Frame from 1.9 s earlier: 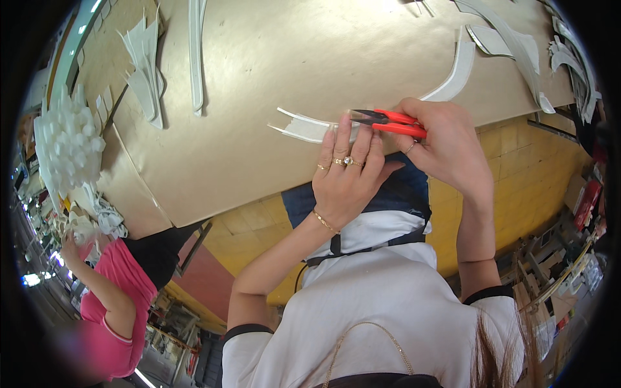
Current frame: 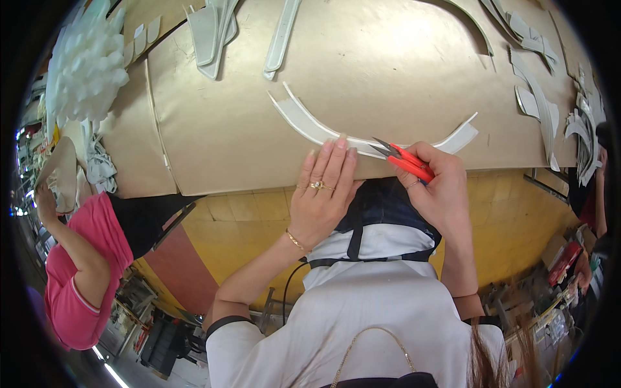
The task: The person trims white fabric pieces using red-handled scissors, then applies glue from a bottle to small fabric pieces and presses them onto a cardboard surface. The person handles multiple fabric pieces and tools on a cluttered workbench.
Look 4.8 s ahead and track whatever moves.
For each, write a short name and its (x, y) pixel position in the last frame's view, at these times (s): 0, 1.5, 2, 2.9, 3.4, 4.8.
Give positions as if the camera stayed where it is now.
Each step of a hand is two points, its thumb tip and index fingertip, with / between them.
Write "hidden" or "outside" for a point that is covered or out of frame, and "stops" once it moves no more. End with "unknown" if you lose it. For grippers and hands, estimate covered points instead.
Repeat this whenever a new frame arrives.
red-handled thread snips: (404, 160) (448, 158) (445, 153) (438, 157) (392, 151) (397, 184)
curved white piped fabric strip: (364, 146) (371, 144) (376, 144) (385, 148) (329, 148) (320, 152)
left hand: (356, 180)/(350, 151) (385, 185)/(374, 147) (402, 186)/(398, 148) (382, 151)/(377, 141) (342, 166)/(340, 139) (370, 175)/(370, 151)
right hand: (398, 166)/(403, 162) (439, 161)/(445, 164) (437, 155)/(444, 160) (434, 162)/(441, 160) (392, 157)/(400, 152) (403, 185)/(401, 171)

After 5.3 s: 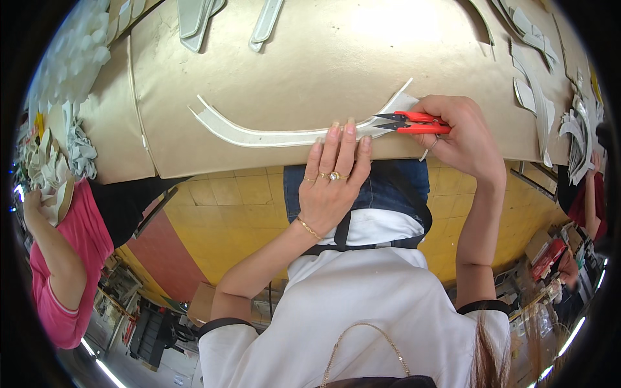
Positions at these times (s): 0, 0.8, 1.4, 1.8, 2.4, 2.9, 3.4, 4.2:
red-handled thread snips: (412, 122) (407, 114) (417, 89) (412, 89) (411, 83) (405, 68) (463, 19) (439, 90)
curved white piped fabric strip: (303, 138) (304, 138) (309, 140) (311, 139) (311, 145) (319, 147) (318, 157) (320, 160)
long thin white piping tape: (424, 153) (425, 153) (442, 139) (441, 137) (440, 133) (439, 124) (472, 93) (476, 6)
left hand: (361, 159)/(364, 138) (390, 161)/(382, 128) (393, 157)/(386, 121) (407, 158)/(390, 116) (422, 159)/(399, 101) (428, 162)/(399, 99) (428, 158)/(400, 94) (431, 154)/(401, 90)
right hand: (416, 133)/(415, 120) (412, 126)/(414, 113) (423, 105)/(423, 93) (421, 101)/(418, 89) (421, 95)/(421, 85) (412, 86)/(426, 71) (462, 40)/(460, 31) (438, 102)/(444, 77)

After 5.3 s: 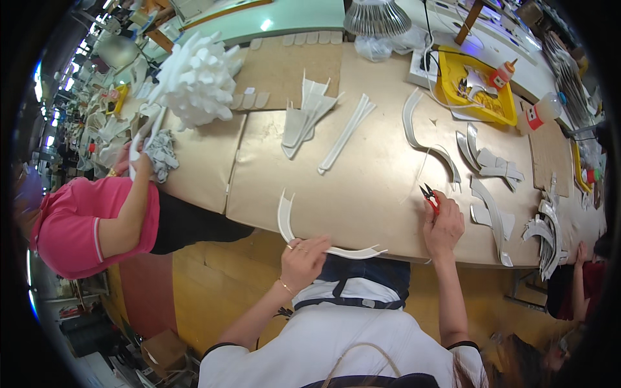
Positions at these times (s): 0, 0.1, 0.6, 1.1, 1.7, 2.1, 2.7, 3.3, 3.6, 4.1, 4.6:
red-handled thread snips: (431, 199) (433, 192) (408, 127) (481, 126) (450, 141) (435, 166) (481, 188) (479, 175) (445, 130) (402, 132) (335, 144)
curved white piped fabric strip: (312, 247) (297, 228) (326, 97) (347, 146) (347, 146) (347, 146) (347, 146) (347, 146) (347, 146) (347, 146) (307, 127)
curved white piped fabric strip: (421, 147) (421, 147) (414, 124) (450, 143) (428, 120) (383, 117) (341, 106) (334, 112) (297, 151) (281, 201) (315, 177)
long thin white piping tape: (425, 165) (428, 159) (414, 178) (454, 167) (430, 186) (409, 204) (461, 217) (456, 217) (427, 197) stops
left hand: (320, 250)/(326, 239) (289, 231)/(292, 221) (324, 132)/(322, 112) (403, 143)/(389, 114) (420, 97)/(430, 95) (381, 89)/(386, 88) (332, 114)/(336, 128) (330, 116)/(337, 126) (285, 122)/(295, 115) (260, 182)/(269, 177) (298, 160)/(315, 152)
right hand: (428, 202)/(436, 191) (426, 194)/(436, 183) (405, 137)/(418, 135) (458, 114)/(459, 111) (434, 137)/(429, 141) (420, 169)/(412, 168) (467, 182)/(459, 190) (466, 175)/(489, 168) (433, 140)/(447, 113) (396, 134)/(397, 117) (341, 148)/(333, 136)

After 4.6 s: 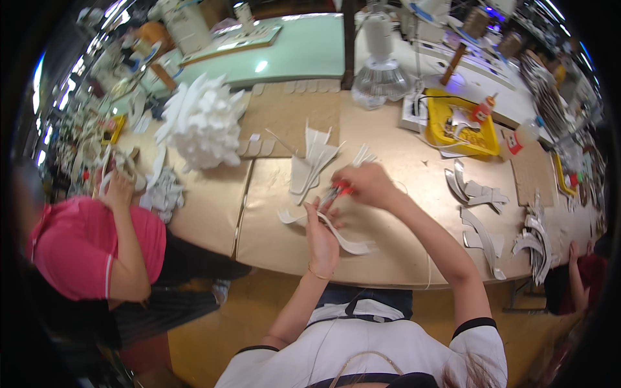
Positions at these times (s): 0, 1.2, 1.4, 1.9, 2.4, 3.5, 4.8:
red-handled thread snips: (339, 190) (334, 191) (331, 187) (326, 133) (340, 139) (418, 263) (475, 250)
curved white piped fabric strip: (312, 175) (260, 241) (266, 237) (230, 216) (300, 178) (265, 160) hidden
curved white piped fabric strip: (324, 221) (260, 243) (268, 240) (231, 219) (302, 182) (267, 164) hidden
long thin white piping tape: (428, 260) (316, 277) (316, 276) (311, 271) (334, 261) (391, 259) (473, 242)
narrow straight white fabric strips: (357, 162) (342, 181) (340, 186) (300, 156) (310, 164) (310, 169) hidden
left hand: (306, 206)/(319, 198) (234, 215)/(242, 213) (236, 212)/(251, 209) (204, 198)/(247, 182) (292, 153)/(310, 146) (255, 122)/(287, 121) (453, 218)/(455, 218)
right hand: (344, 193)/(336, 182) (343, 200)/(337, 188) (343, 196)/(338, 185) (306, 148)/(314, 152) (325, 148)/(331, 152) (398, 277)/(402, 279) (457, 247)/(460, 238)

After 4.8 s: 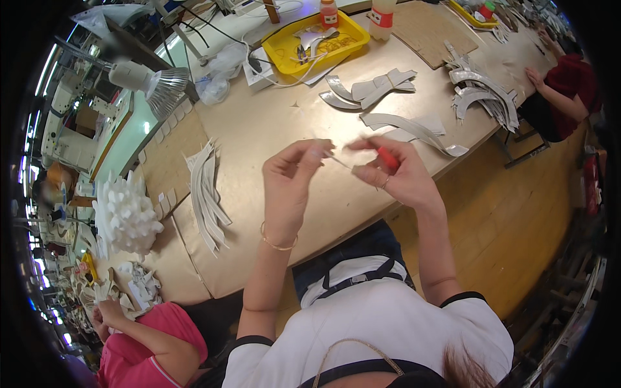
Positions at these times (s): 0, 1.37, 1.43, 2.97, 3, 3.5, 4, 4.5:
red-handled thread snips: (385, 155) (472, 216) (476, 220) hidden hidden (514, 201) (437, 186) (414, 172)
long thin white piping tape: (342, 163) (437, 204) (400, 207) (500, 252) (512, 243) (473, 182) (435, 192) hidden
banded bundle of white and silver fabric pieces: (371, 90) (371, 90) (371, 90) (371, 90) (374, 88) (367, 64) stops
long wavy grey-white fabric strips: (415, 129) (415, 129) (415, 129) (415, 129) (415, 129) (413, 139) (355, 131) (358, 145)
stack of flat white and silver fabric panels: (413, 131) (413, 131) (413, 131) (413, 131) (413, 131) (414, 130) (352, 148) (354, 143)
left hand: (319, 147)/(328, 144) (78, 156)/(83, 153) (68, 162)/(72, 158) (380, 98)/(368, 85) (382, 93)/(371, 79) (407, 148)/(408, 123) (347, 136)/(340, 138) (338, 150)/(330, 144)
right hand: (355, 169)/(359, 155) (466, 217)/(473, 213) (469, 218)/(474, 218) (598, 259)/(589, 257) (597, 256)/(588, 253) (502, 194)/(499, 191) (422, 184)/(418, 188) (404, 170)/(407, 175)

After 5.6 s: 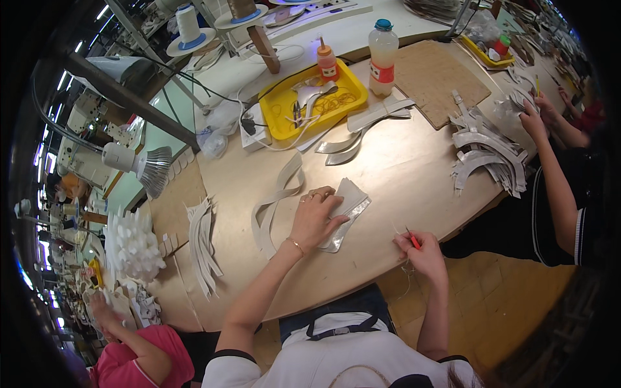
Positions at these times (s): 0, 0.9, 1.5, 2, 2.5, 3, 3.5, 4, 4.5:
long thin white piping tape: (404, 267) (402, 266) hidden hidden hidden (404, 220) stops
right hand: (398, 237)/(399, 244) (399, 235)/(400, 241) (393, 233)/(397, 242) (394, 231)/(397, 239) (397, 231)/(403, 239) (404, 229)/(406, 232) stops

